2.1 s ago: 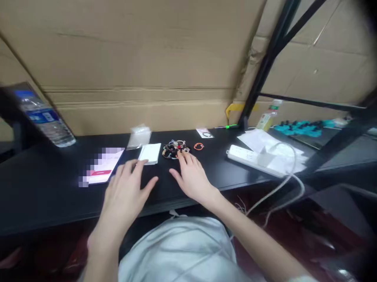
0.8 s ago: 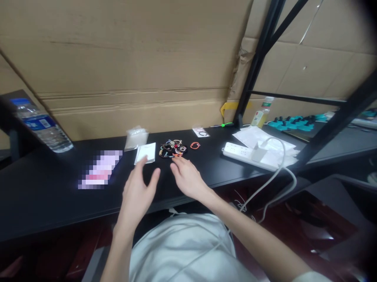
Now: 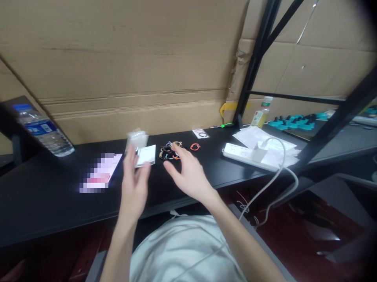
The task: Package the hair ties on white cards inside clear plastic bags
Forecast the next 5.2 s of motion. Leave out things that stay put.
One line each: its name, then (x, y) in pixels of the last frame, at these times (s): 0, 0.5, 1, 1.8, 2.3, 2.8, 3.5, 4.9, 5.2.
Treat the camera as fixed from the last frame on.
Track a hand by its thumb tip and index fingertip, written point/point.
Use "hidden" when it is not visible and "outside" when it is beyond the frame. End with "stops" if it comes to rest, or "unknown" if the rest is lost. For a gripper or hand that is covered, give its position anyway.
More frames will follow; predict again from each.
clear plastic bag: hidden hidden hidden hidden (137, 141) (137, 141) (139, 132) (157, 153) (155, 154)
white card: (146, 155) (146, 155) (146, 155) (146, 155) (146, 155) (146, 155) (160, 131) (167, 123) (165, 129)
left hand: (143, 167)/(134, 148) (157, 179)/(148, 167) (147, 156)/(138, 148) (139, 148)/(127, 139) (136, 140)/(118, 138) (135, 144)/(124, 141) (137, 131)/(135, 131) (165, 138)/(168, 140) (164, 138)/(166, 142)
right hand: (173, 158)/(176, 143) (169, 173)/(179, 159) (170, 174)/(178, 158) (174, 169)/(179, 151) (148, 146)/(155, 142) (149, 148)/(153, 145) (166, 124)/(168, 126) (175, 115)/(175, 116) (172, 120)/(171, 120)

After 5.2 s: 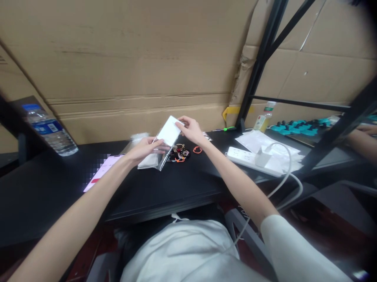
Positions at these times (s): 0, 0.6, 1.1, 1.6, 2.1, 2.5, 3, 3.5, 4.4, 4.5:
clear plastic bag: (158, 156) (158, 140) (160, 138) (160, 140) stops
white card: (170, 132) (165, 137) (163, 136) (162, 140) (160, 143) stops
red hair tie: (197, 150) (197, 150) hidden hidden hidden hidden hidden hidden (194, 147) (189, 143)
left hand: (167, 140)/(169, 144) (165, 138)/(151, 127) (162, 146)/(158, 128) (164, 147)/(163, 134) (166, 149)/(165, 136) (161, 144)/(160, 131) (165, 146)/(161, 132) (166, 147)/(162, 133) stops
right hand: (176, 123)/(175, 123) (173, 133)/(170, 128) (168, 135)/(168, 132) (165, 141)/(165, 136) (162, 144)/(165, 139) (166, 132)/(170, 135) (163, 135)/(161, 140) (164, 142)/(171, 131) (197, 146)/(197, 145) (190, 140)/(193, 139)

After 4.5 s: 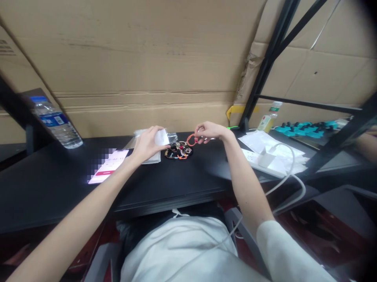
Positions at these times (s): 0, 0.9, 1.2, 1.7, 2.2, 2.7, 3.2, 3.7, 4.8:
white card: (161, 138) (164, 139) (163, 138) (164, 141) (163, 138) (161, 137) (163, 147) (165, 145) (167, 143)
red hair tie: (192, 140) (165, 136) (165, 140) (165, 147) (164, 146) (162, 144) (164, 154) (166, 152) (167, 149)
left hand: (171, 145)/(164, 131) (176, 146)/(162, 133) (176, 144)/(160, 133) (157, 120)/(175, 133) (153, 117)/(176, 130) (151, 116)/(175, 130) (156, 121)/(175, 139) (170, 130)/(177, 137) (167, 131)/(164, 130)
right hand: (193, 137)/(196, 137) (168, 130)/(170, 130) (166, 137)/(164, 132) (172, 129)/(169, 127) (168, 122)/(166, 120) (173, 115)/(174, 104) (165, 129)/(164, 126) (171, 129)/(173, 118) (174, 130)/(171, 131)

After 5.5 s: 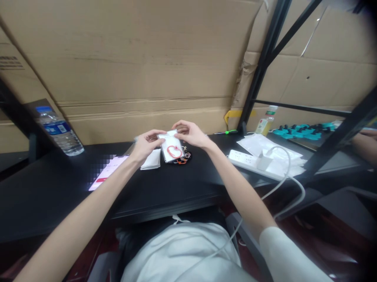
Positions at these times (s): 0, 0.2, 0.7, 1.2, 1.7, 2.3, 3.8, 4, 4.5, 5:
clear plastic bag: (171, 146) (172, 143) (170, 142) (173, 140) (167, 140) (190, 140) stops
white card: (171, 147) (172, 144) (170, 143) (173, 141) (167, 140) (190, 140) stops
red hair tie: (174, 152) (174, 149) (171, 149) (169, 147) (167, 146) (190, 141) hidden hidden hidden hidden
clear plastic bag: hidden hidden hidden hidden hidden (147, 142) (150, 135) (163, 139) (169, 144) (172, 143)
left hand: (168, 140)/(166, 134) (167, 137)/(166, 135) (166, 136)/(166, 134) (164, 134)/(163, 131) (160, 133)/(161, 131) (148, 144)/(149, 141) (154, 135)/(157, 132) (166, 143)/(169, 140) (167, 149)/(173, 147) (168, 149)/(172, 147)
right hand: (174, 137)/(173, 131) (174, 133)/(174, 127) (169, 135)/(171, 132) (174, 134)/(172, 127) (170, 143)/(167, 138) (193, 138)/(191, 138) (177, 126)/(177, 127) (168, 132)/(170, 129) (176, 139)/(174, 138) (178, 136)/(178, 132)

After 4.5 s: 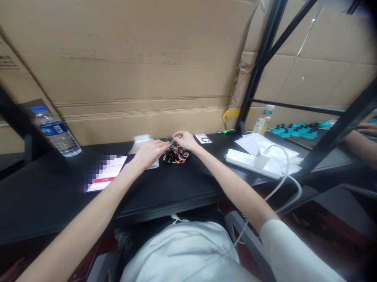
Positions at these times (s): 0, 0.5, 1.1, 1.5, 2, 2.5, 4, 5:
clear plastic bag: (168, 144) (171, 143) (160, 135) (158, 139) (158, 142) (156, 142) (148, 132) (145, 133)
white card: (151, 161) (151, 161) (151, 161) (151, 161) (151, 161) (151, 161) (151, 161) (163, 146)
left hand: (165, 149)/(171, 147) (167, 149)/(171, 147) (165, 146)/(157, 124) (162, 146)/(157, 128) (162, 146)/(159, 131) (161, 147)/(157, 131) (149, 142)/(144, 131) (146, 143)/(138, 130)
right hand: (174, 138)/(173, 138) (177, 135)/(176, 131) (170, 135)/(168, 133) (167, 137)/(163, 136) (163, 140)/(163, 139) (163, 140)/(163, 141) (172, 126)/(169, 127) (169, 135)/(169, 139)

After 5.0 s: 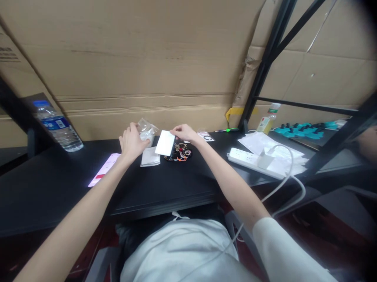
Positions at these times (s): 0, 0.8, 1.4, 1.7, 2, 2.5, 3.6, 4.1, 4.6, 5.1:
clear plastic bag: (147, 130) (152, 132) (155, 134) (155, 134) (155, 134) (155, 135) (159, 144) (157, 140) (156, 144) (156, 143)
white card: (165, 143) (170, 120) (166, 124) (163, 128) (163, 128) (160, 132) (160, 144) (158, 140) (157, 144) (157, 144)
left hand: (148, 140)/(139, 126) (157, 142)/(149, 130) (160, 142)/(153, 131) (159, 142)/(153, 128) (159, 144)/(155, 128) (159, 145)/(155, 126) (159, 125)/(175, 143) (155, 123)/(172, 139) (155, 122)/(169, 140) (152, 122)/(169, 139)
right hand: (171, 132)/(171, 137) (180, 112)/(181, 117) (176, 117)/(179, 119) (171, 122)/(175, 125) (171, 122)/(175, 126) (167, 128)/(171, 129) (165, 135)/(168, 129) (161, 124)/(164, 122) (161, 132)/(159, 131) (161, 129)/(161, 131)

